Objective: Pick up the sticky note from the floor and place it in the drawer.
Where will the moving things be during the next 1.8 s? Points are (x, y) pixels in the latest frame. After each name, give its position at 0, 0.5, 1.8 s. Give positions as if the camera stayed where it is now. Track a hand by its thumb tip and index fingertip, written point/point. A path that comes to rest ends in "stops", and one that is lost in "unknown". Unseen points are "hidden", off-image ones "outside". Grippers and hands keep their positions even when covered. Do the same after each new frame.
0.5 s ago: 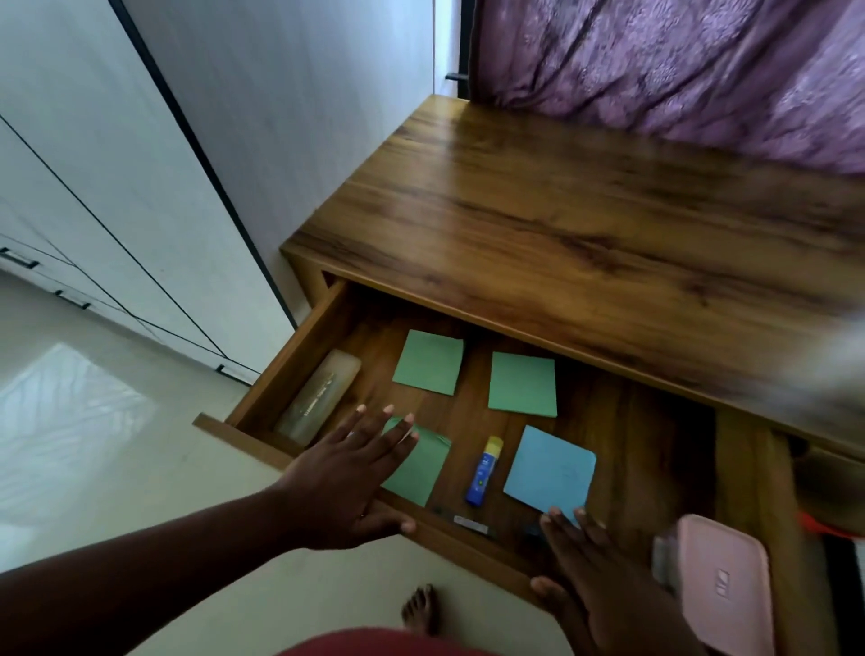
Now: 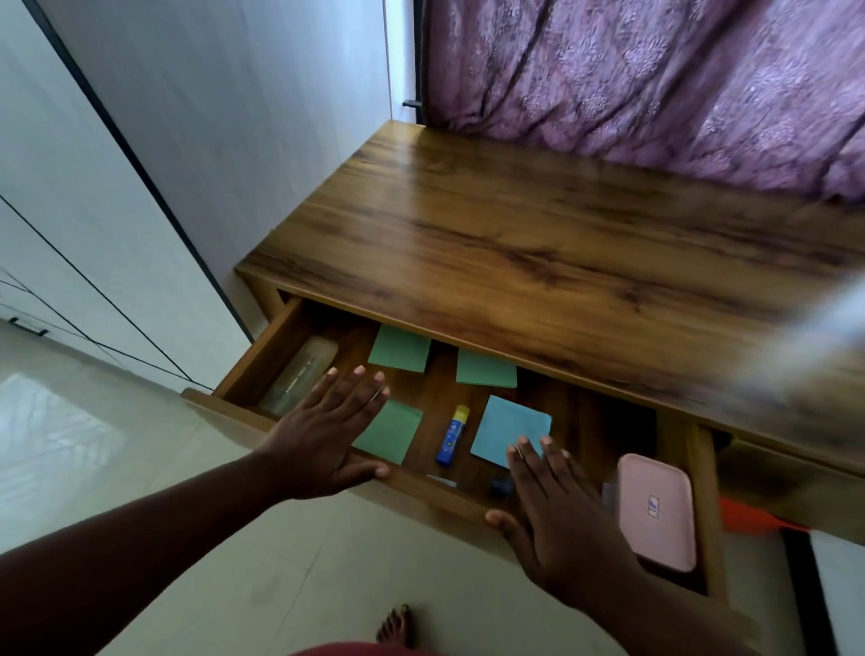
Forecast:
wooden desk drawer: (466, 446) (469, 407) (474, 374)
left hand: (388, 466)/(382, 392) (426, 385)/(406, 318) (441, 341)/(425, 312)
right hand: (492, 509)/(515, 458) (505, 434)/(550, 360) (526, 381)/(554, 347)

